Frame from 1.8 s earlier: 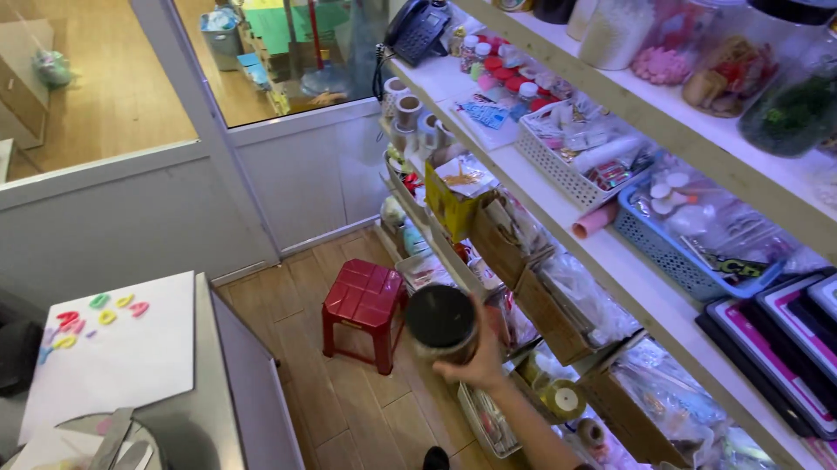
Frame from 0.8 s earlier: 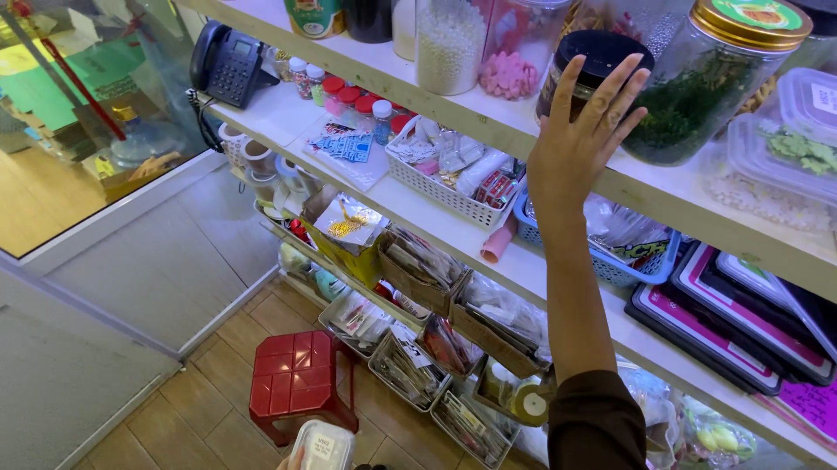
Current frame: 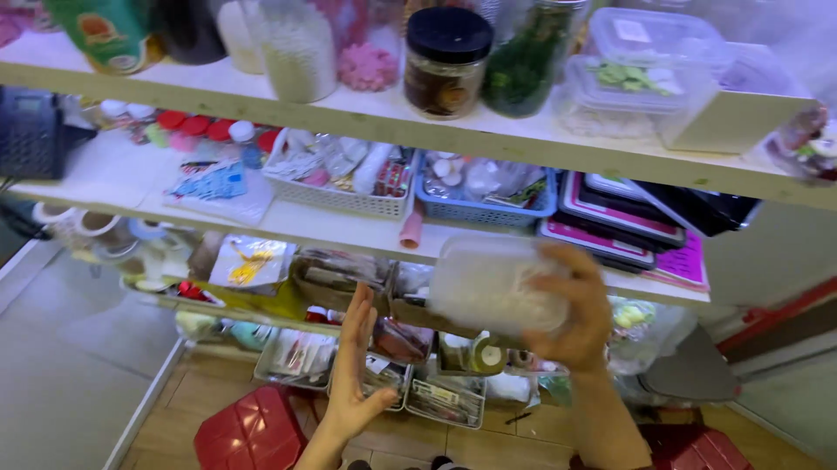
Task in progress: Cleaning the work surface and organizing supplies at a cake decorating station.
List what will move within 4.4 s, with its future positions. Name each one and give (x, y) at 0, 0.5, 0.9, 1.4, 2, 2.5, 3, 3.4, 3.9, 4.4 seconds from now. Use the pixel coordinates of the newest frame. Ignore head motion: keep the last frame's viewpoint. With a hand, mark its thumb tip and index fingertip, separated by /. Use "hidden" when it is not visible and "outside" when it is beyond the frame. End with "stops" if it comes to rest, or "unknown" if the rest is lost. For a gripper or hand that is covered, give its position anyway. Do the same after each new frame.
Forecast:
clear plastic container: (497, 286) (679, 13) hidden hidden hidden hidden hidden hidden hidden hidden
left hand: (400, 394)/(364, 301) (385, 367)/(367, 323) (374, 449)/(339, 417) outside outside outside unknown
right hand: (523, 328)/(541, 280) (723, 39)/outside (493, 265)/(494, 250) outside outside outside outside unknown

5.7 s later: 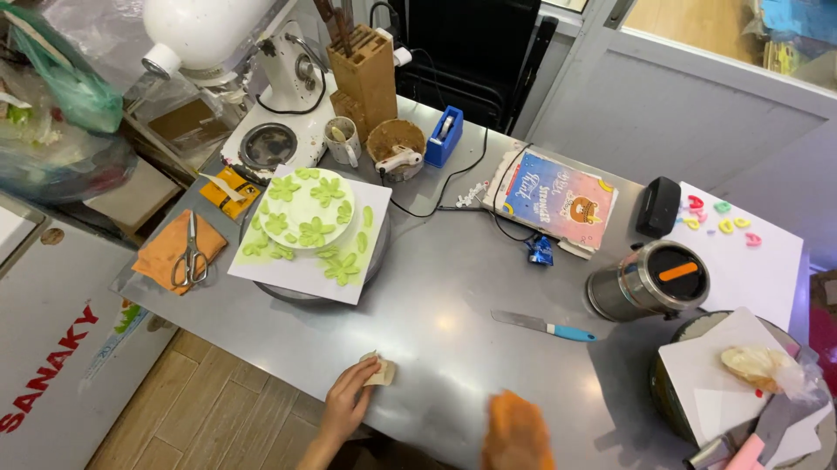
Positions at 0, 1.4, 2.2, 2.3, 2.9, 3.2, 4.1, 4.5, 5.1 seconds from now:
orange cleaning cloth: (518, 428) (453, 452) (443, 348) (467, 322) (457, 377) outside (596, 399) outside outside
crumpled beige scrap: (379, 371) (390, 388) (376, 299) stops
blue-handled knife: (543, 326) (543, 326) (543, 326) (543, 326) (543, 326) (543, 326) (453, 295) stops
left hand: (372, 384)/(378, 363) (372, 409)/(386, 390) (364, 392)/(366, 366) (352, 389)/(353, 364) (372, 397)/(377, 373) (490, 402)/(502, 378) (510, 361)/(514, 338) (726, 428)/(702, 411) (719, 467)/(693, 444)
right hand: (459, 464)/(467, 438) (432, 462)/(430, 432) (416, 349)/(422, 321) (443, 314)/(450, 290) (424, 381)/(434, 350) outside (565, 384)/(579, 367) outside outside

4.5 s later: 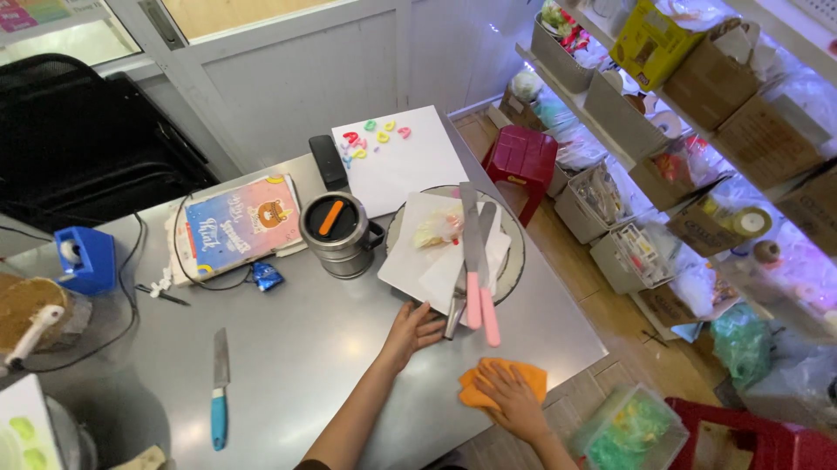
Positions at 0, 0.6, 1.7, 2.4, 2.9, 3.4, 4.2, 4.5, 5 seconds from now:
orange cleaning cloth: (504, 385) (564, 274) (557, 327) (546, 351) (568, 415) (466, 342) (324, 242) (309, 396) (251, 334)
blue-handled knife: (220, 389) (220, 389) (220, 389) (220, 389) (220, 389) (220, 389) (220, 389) (220, 370) (184, 460)
steel thermos with black and orange lid: (339, 234) (339, 234) (339, 234) (356, 276) (508, 368) (561, 328) (534, 323) (522, 320) (522, 320)
left hand: (425, 301)/(422, 296) (433, 335)/(424, 329) (454, 284)/(410, 269) (386, 285)/(344, 237) (528, 405)/(519, 327) (585, 367)/(577, 300) (264, 426)/(246, 405) (213, 405)/(183, 379) outside/(151, 467)
right hand: (482, 406)/(475, 376) (543, 272)/(548, 250) (531, 327)/(536, 305) (519, 350)/(527, 327) (561, 418)/(558, 404) unknown

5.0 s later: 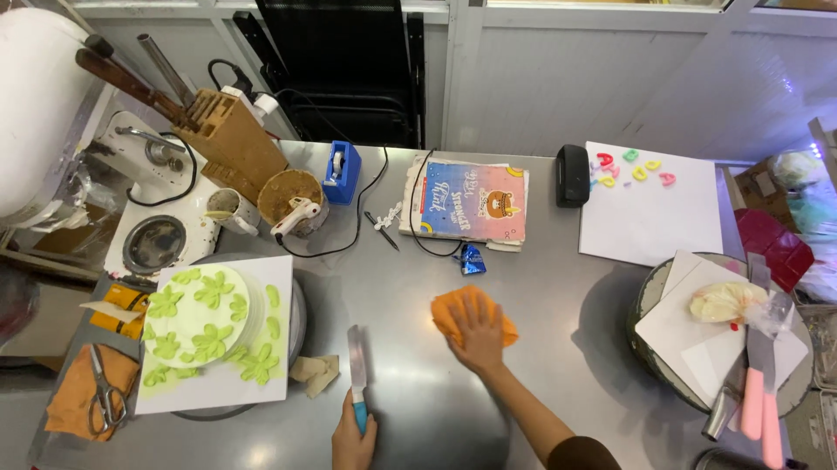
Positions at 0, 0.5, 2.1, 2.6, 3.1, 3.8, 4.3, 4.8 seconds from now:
orange cleaning cloth: (473, 319) hidden outside outside outside outside outside outside
black pen: (382, 231) (382, 231) (382, 231) (382, 231) (382, 231) (382, 231) (406, 228) (436, 341)
blue-handled knife: (358, 381) (516, 331) hidden hidden hidden (599, 342) stops
shiny blue wrapper: (472, 260) (472, 260) outside outside outside stops
small white scraps: (388, 218) (388, 218) (388, 218) (388, 218) (388, 218) (388, 218) (417, 225) (420, 311)
left hand: (373, 415)/(353, 383) (510, 364)/(509, 329) outside outside outside outside (419, 268)/(421, 246) (420, 347)/(422, 341)

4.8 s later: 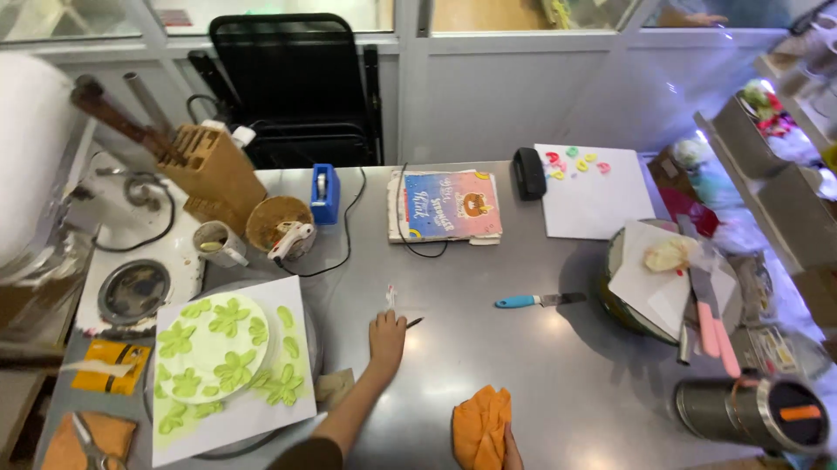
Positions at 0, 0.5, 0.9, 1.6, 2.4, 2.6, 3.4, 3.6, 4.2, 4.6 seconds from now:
orange cleaning cloth: (500, 428) (515, 439) (560, 437) (599, 459) outside outside outside outside outside outside
black pen: (408, 325) (436, 357) (448, 377) (643, 343) outside outside hidden hidden hidden hidden
small white scraps: (391, 296) (442, 347) (449, 358) (667, 303) hidden hidden hidden hidden hidden hidden
left hand: (395, 325)/(396, 320) (420, 360)/(415, 349) (447, 378)/(432, 375) (611, 310)/(619, 312) outside outside outside outside outside outside

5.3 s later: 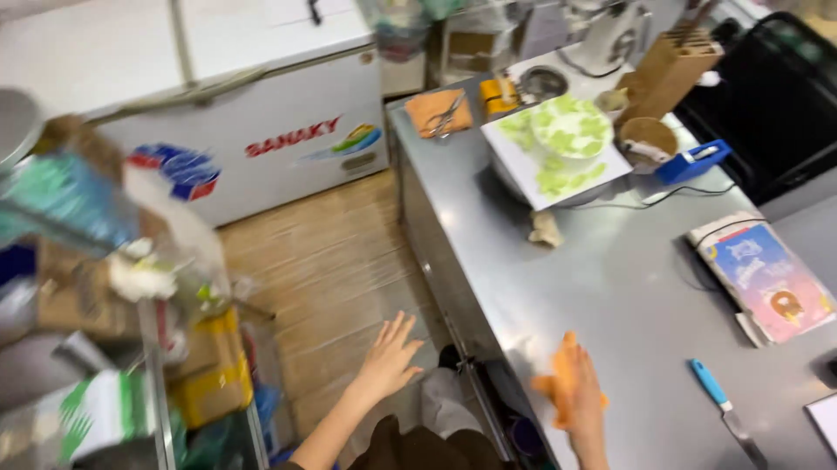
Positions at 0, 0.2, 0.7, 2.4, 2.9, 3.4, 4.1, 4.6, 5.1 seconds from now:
orange cleaning cloth: (568, 381) (547, 334) (439, 174) hidden (572, 128) (501, 181) (474, 114) hidden hidden
crumpled beige scrap: (544, 230) (544, 230) (527, 221) (456, 143) (467, 138) (461, 125) (442, 106) (529, 173) (531, 164)
green flower cake on board and turntable: (566, 138) (566, 138) (566, 138) (657, 259) (665, 249) stops
left hand: (420, 371)/(419, 344) (457, 302)/(459, 279) (514, 230)/(530, 215) (571, 245)/(565, 245) (474, 128)/(477, 117) (456, 116)/(468, 107) (437, 103)/(446, 91) (524, 174)/(533, 161) (489, 80)/(494, 38)
right hand: (564, 388)/(566, 361) (499, 335)/(528, 308) (413, 183)/(424, 161) unknown

